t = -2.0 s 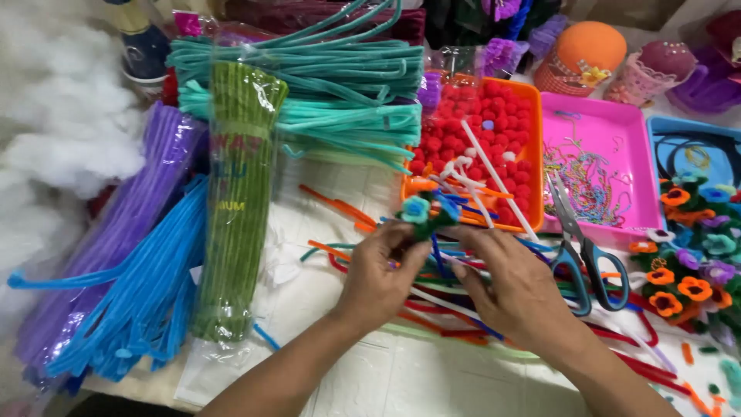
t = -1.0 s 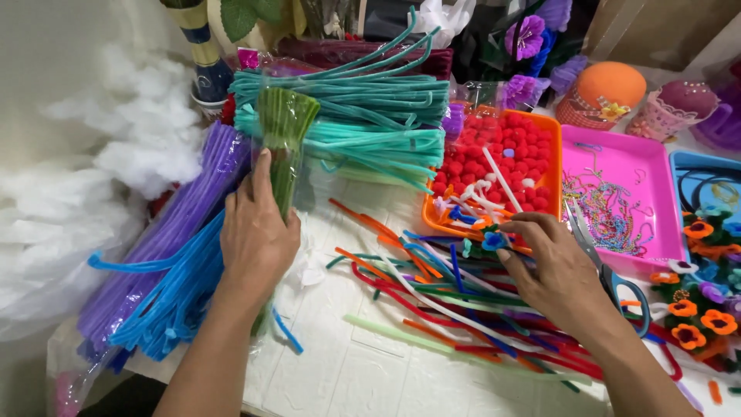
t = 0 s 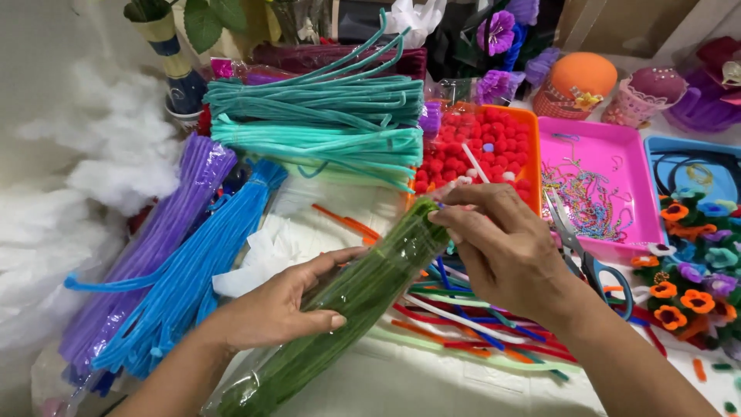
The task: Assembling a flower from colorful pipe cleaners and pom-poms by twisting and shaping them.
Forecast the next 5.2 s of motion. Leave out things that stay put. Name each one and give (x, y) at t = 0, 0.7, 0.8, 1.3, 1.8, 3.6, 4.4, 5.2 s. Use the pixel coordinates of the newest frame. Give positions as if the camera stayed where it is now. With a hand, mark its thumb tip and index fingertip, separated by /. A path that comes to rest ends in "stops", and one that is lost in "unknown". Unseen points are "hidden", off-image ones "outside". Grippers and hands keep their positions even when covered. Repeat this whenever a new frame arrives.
plastic pack of olive green pipe cleaners: (342, 307) (342, 325) (359, 321) (422, 279) (421, 289) (344, 323) (383, 361) (398, 394)
bunch of loose olive green pipe cleaners: hidden hidden hidden hidden hidden (636, 250) (412, 289) (412, 289)
left hand: (344, 317)/(369, 250) (362, 351)/(381, 261) (398, 352)/(419, 261) (408, 303)/(403, 289) (424, 320)/(419, 276) (376, 331)/(397, 255) (354, 397)/(397, 321) outside/(397, 371)
right hand: (459, 228)/(437, 216) (436, 274)/(435, 265) (436, 275)/(435, 267) (444, 296)/(453, 291) (439, 300)/(450, 298) (714, 300)/(695, 286) (436, 355)/(418, 302) (411, 413)/(400, 356)

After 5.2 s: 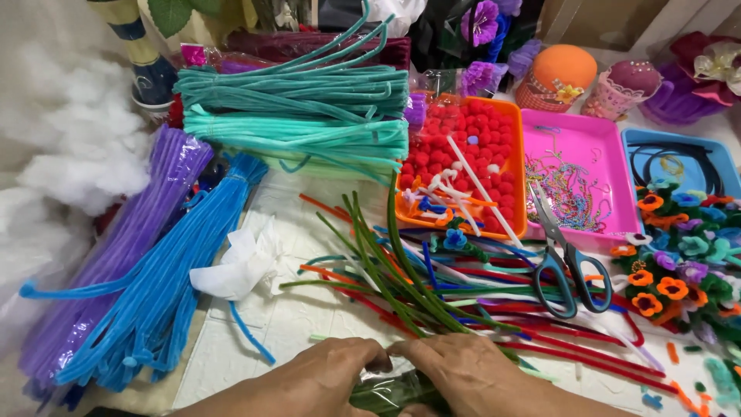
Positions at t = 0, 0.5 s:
plastic pack of olive green pipe cleaners: (388, 392) (422, 404)
left hand: outside/(386, 369) outside/(390, 385)
right hand: (402, 411)/(389, 353) outside/(509, 401)

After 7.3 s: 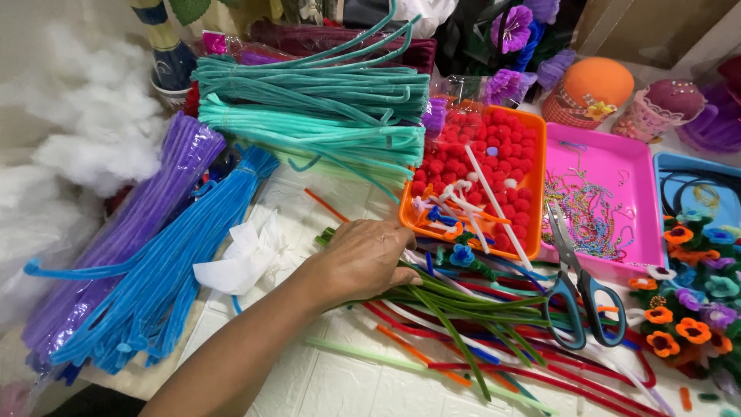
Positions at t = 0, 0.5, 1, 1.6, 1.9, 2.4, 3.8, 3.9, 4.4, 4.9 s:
small bunch of orange, teal and blue pipe-cleaner flowers: (459, 251) (459, 251) (450, 261) (467, 213) (455, 224) (458, 225) (456, 268) (456, 270) (443, 257) (410, 212)
bunch of loose olive green pipe cleaners: (434, 292) (417, 305) stops
left hand: (411, 276)/(408, 247) (436, 263)/(453, 235) (445, 271)/(450, 254) (437, 235)/(439, 188) (458, 257)/(466, 210) (459, 250)/(461, 223) (435, 283)/(451, 294) (436, 288)/(453, 294) (434, 275)/(445, 280) (414, 244)/(424, 234)

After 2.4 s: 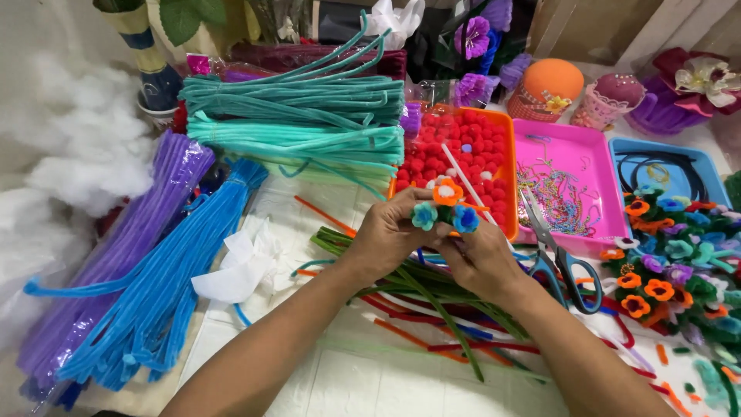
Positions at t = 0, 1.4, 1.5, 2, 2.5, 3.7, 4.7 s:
small bunch of orange, teal and blue pipe-cleaner flowers: (446, 211) (449, 248) (448, 250) (436, 240) (402, 203) (397, 217) (399, 221)
left hand: (449, 233)/(449, 209) (431, 265)/(447, 272) (432, 269)/(448, 272) (428, 258)/(439, 261) (408, 231)/(416, 222) (395, 239)/(399, 227) (403, 242)/(405, 233)
right hand: (437, 238)/(438, 235) (463, 242)/(454, 240) (461, 240)/(450, 240) (463, 222)/(450, 212) (496, 198)/(493, 186) (431, 276)/(434, 275) (471, 263)/(467, 256)

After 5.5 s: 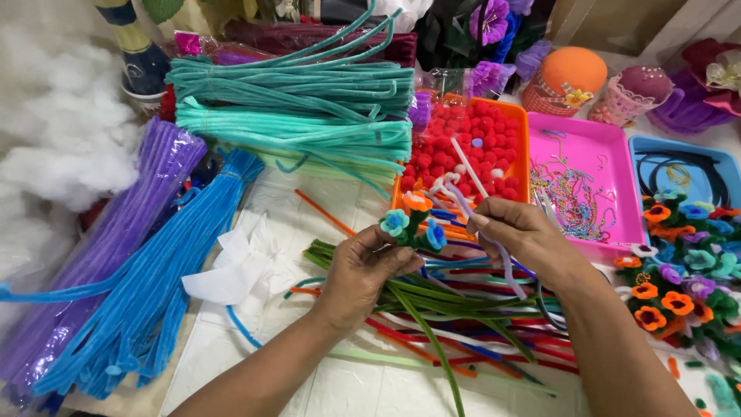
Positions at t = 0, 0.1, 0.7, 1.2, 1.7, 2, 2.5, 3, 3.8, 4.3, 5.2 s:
small bunch of orange, teal and blue pipe-cleaner flowers: (413, 225) (416, 229) (439, 244) (427, 234) (419, 228) (400, 213) (398, 210) (400, 208) (408, 225) (428, 235) (424, 243)
lavender pipe cleaner: (486, 232) (465, 221) (405, 248) (403, 239) (395, 237) (406, 236) (406, 235) (408, 238) (402, 251) (401, 266) (429, 274)
left hand: (412, 249)/(410, 242) (414, 253)/(411, 240) (427, 271)/(418, 257) (420, 261)/(415, 247) (424, 251)/(416, 239) (401, 241)/(391, 235) (398, 238)/(385, 236) (401, 238)/(390, 232) (412, 255)/(407, 254) (412, 272)/(418, 269) (437, 280)/(441, 266)
right hand: (480, 222)/(472, 234) (472, 220)/(463, 234) (436, 251)/(424, 237) (428, 244)/(433, 272) (427, 247)/(430, 270) (437, 249)/(437, 269) (438, 257)/(431, 252) (439, 263)/(433, 258) (438, 273)/(422, 270) (431, 279)/(405, 258) (447, 277)/(431, 266)

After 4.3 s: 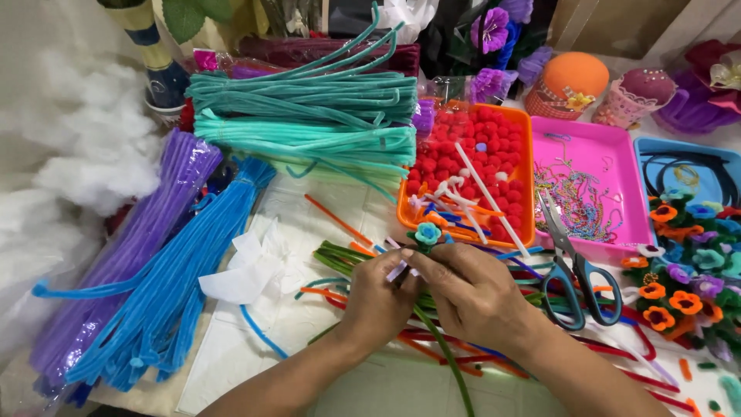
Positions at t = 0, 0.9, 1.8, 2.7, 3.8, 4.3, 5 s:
small bunch of orange, teal and blue pipe-cleaner flowers: (430, 234) (426, 242) (413, 223) (418, 234) (402, 224) (406, 232) (402, 240)
lavender pipe cleaner: (404, 264) (431, 271) (425, 260) (433, 267) (429, 266) (429, 266) (445, 259)
left hand: (416, 271)/(422, 267) (439, 278)/(444, 265) (410, 251)/(417, 245) (410, 260)/(427, 255) (403, 248)/(420, 249) (406, 250)/(419, 257) (407, 259)/(400, 252)
right hand: (433, 275)/(407, 255) (447, 273)/(432, 262) (450, 281)/(432, 271) (458, 286)/(436, 272) (451, 268)/(438, 246) (439, 272)/(437, 265) (447, 254)/(448, 257)

